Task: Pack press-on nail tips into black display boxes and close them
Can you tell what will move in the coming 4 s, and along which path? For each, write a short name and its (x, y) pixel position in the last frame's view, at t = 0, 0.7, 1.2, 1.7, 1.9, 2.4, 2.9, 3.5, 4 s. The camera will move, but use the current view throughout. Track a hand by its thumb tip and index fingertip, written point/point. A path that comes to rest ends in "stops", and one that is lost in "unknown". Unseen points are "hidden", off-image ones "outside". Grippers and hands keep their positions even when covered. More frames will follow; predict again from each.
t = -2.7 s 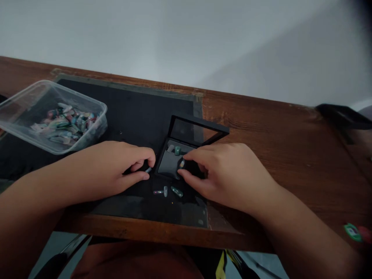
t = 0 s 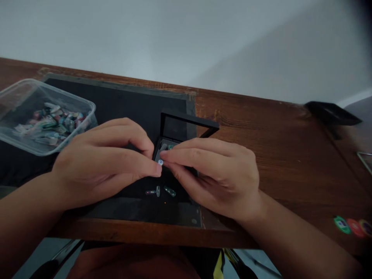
blue-grey nail tip with charm: (160, 162) (156, 162) (156, 166) (153, 166) (156, 168) (157, 168) (175, 152) (165, 174) (164, 164)
left hand: (152, 163)/(156, 178) (143, 166)/(155, 179) (146, 171)/(155, 182) (137, 169)/(149, 181) (133, 177)/(149, 183) (136, 179)/(150, 185) (136, 178)/(149, 162) (165, 182)/(161, 185) (160, 159)/(157, 172)
right hand: (173, 157)/(158, 161) (164, 165)/(161, 171) (166, 171)/(158, 178) (161, 175)/(157, 181) (157, 179)/(157, 168) (152, 192)/(148, 165) (174, 158)/(169, 151) (169, 172)/(155, 171) (169, 168)/(165, 165)

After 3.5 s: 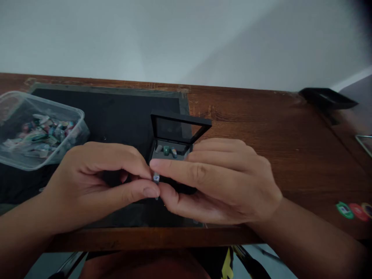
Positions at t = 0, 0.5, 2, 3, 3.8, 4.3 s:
blue-grey nail tip with charm: (156, 178) (155, 167) (203, 166) (182, 160) stops
dark decorated nail tip: (144, 198) (144, 198) (144, 198) (148, 199) (144, 209) (144, 207)
left hand: (158, 186)/(154, 190) (152, 162)/(149, 176) (158, 198)/(151, 193) (145, 195)/(146, 204) (138, 200)/(148, 210) (141, 203)/(122, 205)
right hand: (160, 176)/(145, 177) (159, 172)/(157, 168) (187, 174)/(200, 164) (177, 209)/(171, 201) (180, 193)/(167, 202) (189, 167)/(182, 158)

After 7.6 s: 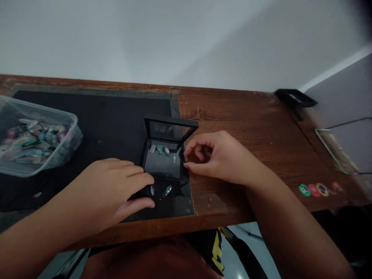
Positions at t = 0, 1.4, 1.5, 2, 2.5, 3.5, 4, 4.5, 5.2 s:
grey glossy nail tip: (152, 190) hidden hidden hidden hidden hidden (151, 171) hidden hidden
left hand: (156, 199)/(151, 186) (143, 169)/(142, 173) (143, 171)/(142, 173) (143, 172)/(142, 174) (146, 178)/(145, 177) (147, 172)/(146, 171) (146, 170)/(154, 168) (148, 176)/(155, 178) (148, 176)/(152, 179)
right hand: (189, 163)/(188, 158) (177, 162)/(173, 154) (177, 162)/(173, 155) (174, 163)/(173, 155) (173, 160)/(172, 150) (172, 159)/(173, 152) (174, 160)/(169, 153) (172, 161)/(168, 159) (175, 155)/(168, 149)

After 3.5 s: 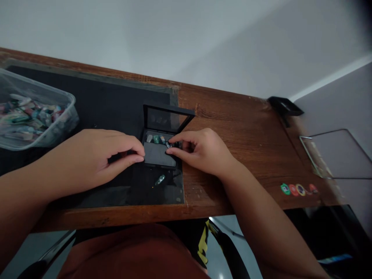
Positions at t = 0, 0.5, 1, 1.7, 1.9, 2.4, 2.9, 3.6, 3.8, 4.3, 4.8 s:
left hand: (142, 158)/(141, 158) (141, 156)/(149, 156) (143, 162)/(149, 166) (143, 162)/(146, 167) (145, 161)/(149, 163) (148, 158)/(152, 160) (148, 158)/(154, 159) (147, 154)/(151, 143) (147, 155)/(151, 144) (146, 156)/(153, 145) (150, 168)/(152, 142)
right hand: (167, 150)/(169, 144) (169, 151)/(165, 145) (167, 152)/(164, 150) (170, 147)/(164, 140) (171, 147)/(166, 142) (173, 145)/(171, 138) (172, 144)/(170, 139) (162, 149)/(160, 140) (159, 147)/(157, 136) (157, 149)/(158, 134) (161, 153)/(160, 140)

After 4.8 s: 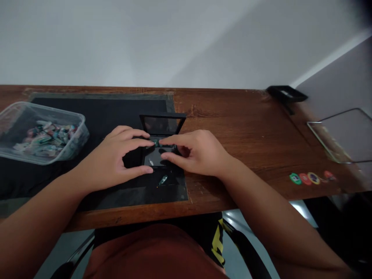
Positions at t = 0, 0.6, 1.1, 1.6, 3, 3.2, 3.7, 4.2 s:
left hand: (153, 169)/(153, 146) (153, 166)/(149, 164) (147, 167)/(145, 167) (146, 165)/(145, 167) (148, 156)/(151, 155) (147, 155)/(151, 157) (148, 155)/(155, 157) (145, 156)/(153, 160)
right hand: (162, 155)/(160, 144) (165, 182)/(171, 181) (173, 192)/(175, 189) (171, 188)/(161, 184) (169, 182)/(167, 170) (168, 177)/(168, 166) (169, 171)/(166, 164) (170, 167)/(167, 162)

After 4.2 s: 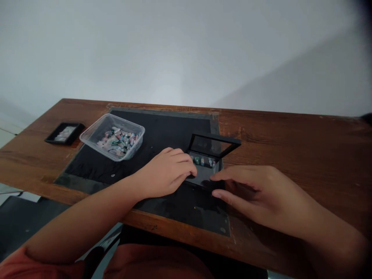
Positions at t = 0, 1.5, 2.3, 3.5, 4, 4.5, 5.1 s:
left hand: (187, 171)/(193, 176) (179, 178)/(188, 177) (189, 169)/(192, 173) unknown
right hand: (215, 190)/(210, 183) (216, 183)/(212, 176) (217, 186)/(212, 175) (217, 181)/(212, 173) (218, 181)/(213, 174) (219, 179)/(213, 173) (207, 196)/(200, 189)

